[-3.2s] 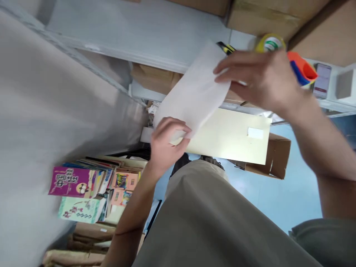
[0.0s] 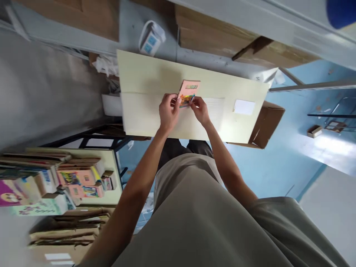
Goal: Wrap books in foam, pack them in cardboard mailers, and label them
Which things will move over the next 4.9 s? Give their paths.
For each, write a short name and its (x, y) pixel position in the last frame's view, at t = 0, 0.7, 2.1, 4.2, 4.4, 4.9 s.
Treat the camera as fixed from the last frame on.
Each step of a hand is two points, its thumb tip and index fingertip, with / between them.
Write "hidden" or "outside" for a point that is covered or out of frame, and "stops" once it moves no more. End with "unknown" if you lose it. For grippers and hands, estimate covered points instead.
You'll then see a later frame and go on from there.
white foam sheet: (186, 119) (177, 112) (176, 109) (169, 113) (169, 113) (171, 114)
small pink book: (189, 93) (202, 114) (202, 115) (190, 116) stops
left hand: (179, 98)/(179, 99) (195, 115)/(194, 116) (201, 116)/(195, 110) (187, 127)/(187, 132) (180, 124)/(178, 117) (183, 121)/(183, 112)
right hand: (187, 99)/(189, 100) (217, 117)/(218, 116) (206, 101)/(208, 98) (191, 105)/(187, 102) (190, 105)/(186, 96) (190, 118)/(186, 111)

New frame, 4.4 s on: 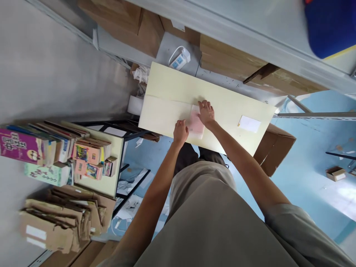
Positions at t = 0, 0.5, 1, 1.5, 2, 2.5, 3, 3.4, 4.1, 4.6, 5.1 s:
yellow and black utility knife: hidden outside outside outside (210, 83) (201, 127) (195, 115) (193, 114) (192, 120) (190, 127) (188, 138)
left hand: (186, 128)/(186, 122) (188, 125)/(190, 117) outside (180, 88)/(187, 80) (186, 120)/(189, 113) (187, 121)/(192, 113) (187, 120)/(191, 110) stops
right hand: (199, 113)/(196, 105) (196, 123)/(193, 117) outside outside (203, 90)/(206, 78) (195, 131)/(201, 122) (189, 118)/(196, 108) (191, 117)/(195, 109) (189, 124)/(194, 114) (187, 132)/(192, 121) (185, 142)/(190, 132)

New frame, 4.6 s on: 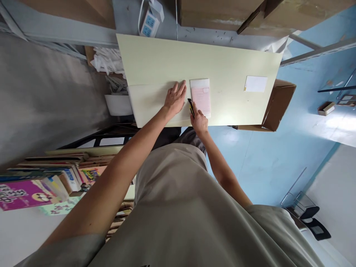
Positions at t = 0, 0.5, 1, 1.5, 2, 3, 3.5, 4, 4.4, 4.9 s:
white foam sheet: (181, 101) (182, 102) (199, 102) (199, 102) (199, 102) (200, 98) (221, 102) (266, 94) (262, 93) (280, 78)
small pink book: (201, 100) (201, 100) (201, 100) (201, 100) (201, 100) (201, 99) (222, 102) (267, 96) (263, 95) (278, 83)
yellow and black utility knife: (192, 108) (193, 120) (196, 129) (212, 107) hidden outside stops
left hand: (189, 103)/(189, 83) (191, 103)/(190, 86) (191, 102)/(190, 86) (197, 89)/(202, 79) outside (199, 108)/(195, 100) (214, 103)/(203, 98) (258, 98)/(239, 103) (253, 99)/(237, 100) (273, 104)/(265, 103)
right hand: (193, 114)/(194, 99) (194, 126)/(195, 113) (197, 135)/(195, 124) (210, 118)/(217, 99) unknown

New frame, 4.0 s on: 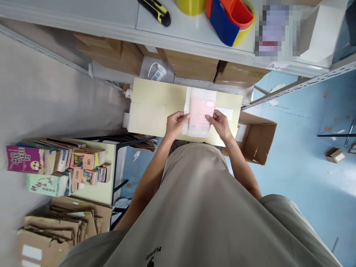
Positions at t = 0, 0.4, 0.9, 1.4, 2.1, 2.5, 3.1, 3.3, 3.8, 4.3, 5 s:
white foam sheet: (200, 113) (199, 112) (201, 101) (201, 111) (190, 112) (164, 115) (140, 101) (142, 95) stops
small pink book: (201, 114) (200, 114) (201, 104) (200, 113) (190, 114) (163, 115) (139, 101) (141, 96) stops
left hand: (192, 114)/(187, 118) (191, 115)/(187, 117) (204, 119)/(202, 119) (187, 113)/(188, 111) (193, 123)/(191, 117) (161, 120)/(163, 117) unknown
right hand: (206, 115)/(206, 114) (205, 115)/(204, 115) (199, 114)/(196, 117) (211, 113)/(206, 120) (189, 117)/(190, 122) (171, 115)/(177, 114) (148, 106)/(151, 106) (152, 103)/(153, 103) (143, 111)/(146, 111) (113, 151)/(122, 146) (84, 207)/(99, 194)

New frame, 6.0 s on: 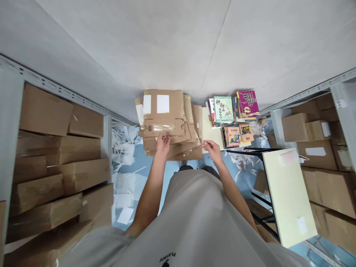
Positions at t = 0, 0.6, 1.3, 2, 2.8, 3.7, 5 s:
cardboard mailer with white labels: (163, 113) (199, 104) (273, 175) (301, 193) (309, 192) (303, 196) (298, 193)
left hand: (166, 131)/(163, 135) (192, 133)/(187, 135) (276, 165)/(268, 159) (309, 181)/(298, 173) (325, 179)/(312, 173) (315, 186)/(309, 179) (311, 183)/(301, 180)
right hand: (203, 141)/(202, 142) (235, 144)/(231, 143) (302, 205)/(296, 200) (316, 219)/(313, 220) (319, 213)/(317, 214) (322, 219)/(316, 218) (328, 214)/(311, 203)

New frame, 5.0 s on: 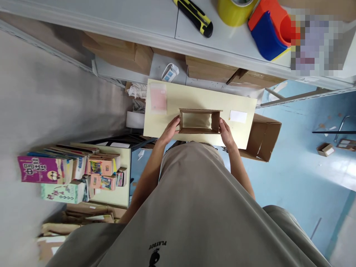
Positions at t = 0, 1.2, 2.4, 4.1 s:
orange and blue tape dispenser: (274, 30) (274, 30) (274, 30) (228, 92)
left hand: (180, 118)/(183, 115) (185, 123)/(182, 114) (183, 118)/(181, 118) (220, 105)/(215, 102)
right hand: (220, 120)/(214, 115) (214, 125)/(215, 122) (213, 125)/(213, 123) (224, 101)/(227, 100)

